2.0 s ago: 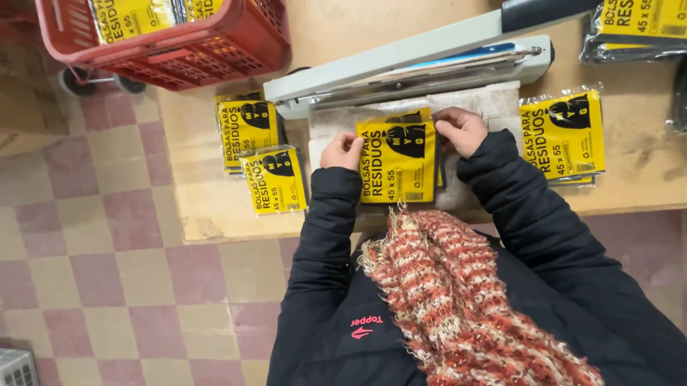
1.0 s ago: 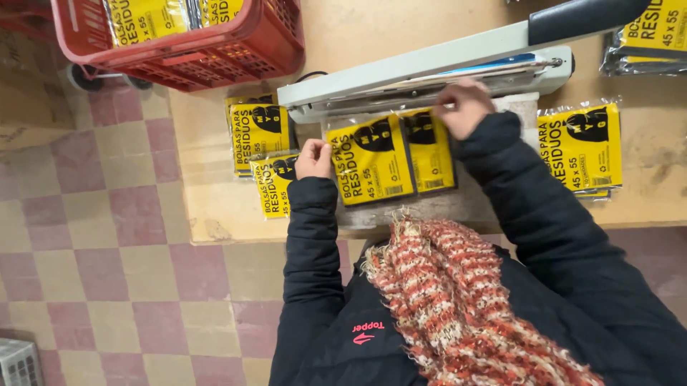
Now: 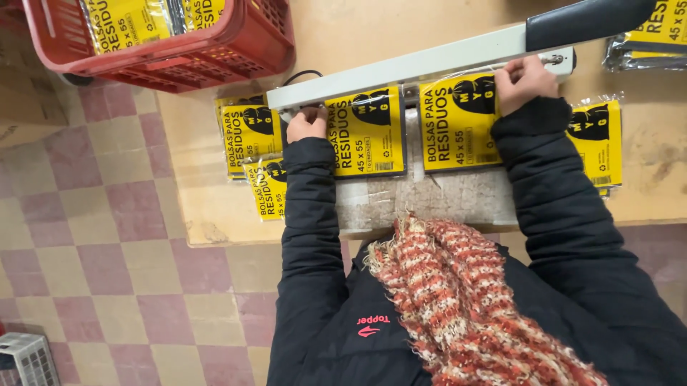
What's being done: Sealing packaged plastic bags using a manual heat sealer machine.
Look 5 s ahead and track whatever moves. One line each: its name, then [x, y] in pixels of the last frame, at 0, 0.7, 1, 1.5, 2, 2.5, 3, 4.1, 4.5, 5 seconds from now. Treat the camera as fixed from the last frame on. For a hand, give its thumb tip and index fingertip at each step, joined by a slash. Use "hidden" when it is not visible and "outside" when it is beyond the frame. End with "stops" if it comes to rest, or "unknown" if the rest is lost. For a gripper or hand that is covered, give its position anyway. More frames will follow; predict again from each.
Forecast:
grey heat sealer arm with black handle: [445, 56] [445, 56] [445, 66] [425, 82] [431, 91] [433, 91] [431, 94] [440, 86] stops
yellow pack of garbage bags: [365, 132] [366, 132] [364, 149] [364, 149] [364, 149] [364, 149] [379, 159] [379, 165] [400, 166] [550, 160]
yellow pack of garbage bags: [462, 122] [461, 138] [461, 138] [461, 138] [461, 138] [461, 138] [461, 138] [461, 96] [452, 144] hidden
yellow pack of garbage bags: [269, 188] [269, 188] [269, 188] [282, 190] [284, 197] [254, 163] [259, 170] stops
left hand: [323, 109]/[319, 112] [321, 112]/[315, 115] [308, 117]/[301, 131] [273, 171]/[270, 189] [277, 187]/[252, 186] [240, 155]/[226, 150] [378, 159]/[343, 141] [361, 163]/[351, 145] [373, 158]/[369, 143] [475, 162]/[461, 135]
right hand: [505, 69]/[510, 68] [514, 72]/[520, 70] [457, 40]/[485, 26] [464, 71]/[489, 59] [476, 78]/[501, 67] [475, 78]/[498, 68] [471, 80]/[496, 68] [485, 84]/[522, 62] [458, 161]/[454, 138] [563, 163]/[579, 135]

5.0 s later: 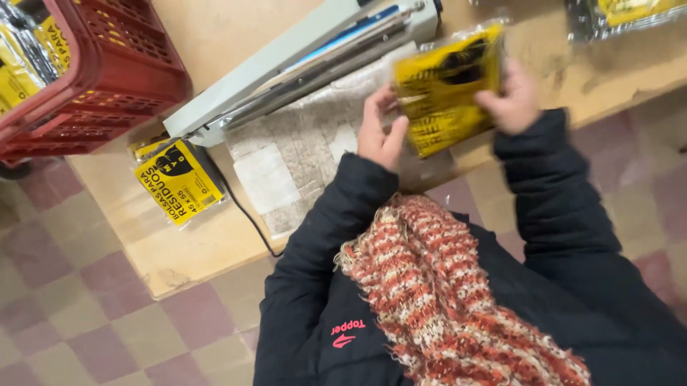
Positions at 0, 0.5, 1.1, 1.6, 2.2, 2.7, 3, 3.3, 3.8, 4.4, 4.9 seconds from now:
yellow pack of garbage bags: [449, 91] [498, 83] [440, 110] stops
yellow pack of garbage bags: [179, 183] [179, 183] [214, 180] [177, 196] [174, 283] [224, 227] [273, 180] [288, 167] [266, 180] [264, 143] [270, 138]
yellow pack of garbage bags: hidden hidden hidden hidden hidden [290, 193] [341, 159] [349, 143] [271, 154] stops
left hand: [390, 116]/[368, 93] [206, 187]/[185, 192] [182, 150]/[184, 150] [166, 174]/[163, 171] [216, 231]/[199, 236] [251, 216]/[242, 222] [243, 146]/[231, 141] [246, 148]/[241, 151] [246, 171]/[245, 171] [236, 128]/[229, 139] [235, 125]/[229, 139]
right hand: [476, 93]/[482, 62] [510, 83]/[521, 65] [251, 170]/[252, 144] [245, 168]/[242, 138] [300, 155]/[290, 161] [405, 115]/[398, 117] [386, 76]/[381, 75] [400, 71]/[401, 55] [319, 138]/[312, 125] [293, 92]/[299, 91] [307, 76]/[318, 79]

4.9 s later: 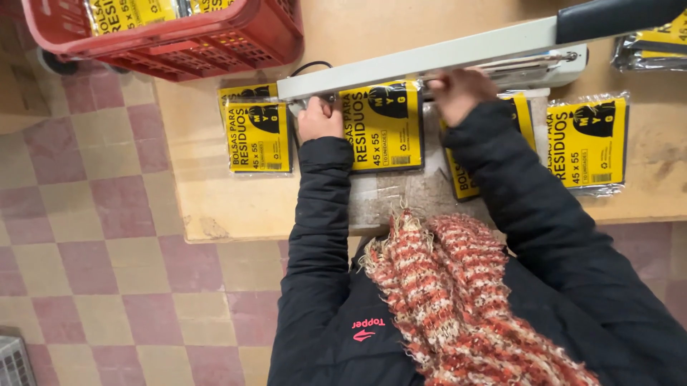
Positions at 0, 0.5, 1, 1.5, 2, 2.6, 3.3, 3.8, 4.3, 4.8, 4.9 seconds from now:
grey heat sealer arm with black handle: [472, 49] [472, 49] [472, 49] [472, 49] [472, 49] [423, 74] [429, 84] [436, 83] stops
yellow pack of garbage bags: [381, 127] [373, 134] [373, 134] [373, 134] [373, 134] [373, 134] [373, 134] [373, 134] [373, 134] [381, 145] [383, 146]
yellow pack of garbage bags: [491, 145] [493, 153] [496, 159] [471, 121] [467, 117] [456, 124] [471, 136] stops
left hand: [338, 102]/[328, 114] [444, 152]/[430, 144] [425, 128]/[425, 125] [416, 98]/[402, 86] [471, 159]/[474, 114] [470, 159]/[472, 111] [342, 170]/[345, 179] [248, 137]/[231, 144] [278, 120]/[269, 125] [369, 132]/[339, 119] [371, 131]/[339, 115]
right hand: [437, 77]/[443, 82] [511, 93]/[520, 92] [523, 119]/[540, 109] [499, 69]/[513, 63] [504, 76]/[519, 73] [468, 57]/[493, 31] [481, 70]/[503, 50] [489, 67]/[509, 52] [490, 72]/[507, 61] [488, 69]/[504, 56] [488, 67]/[503, 55]

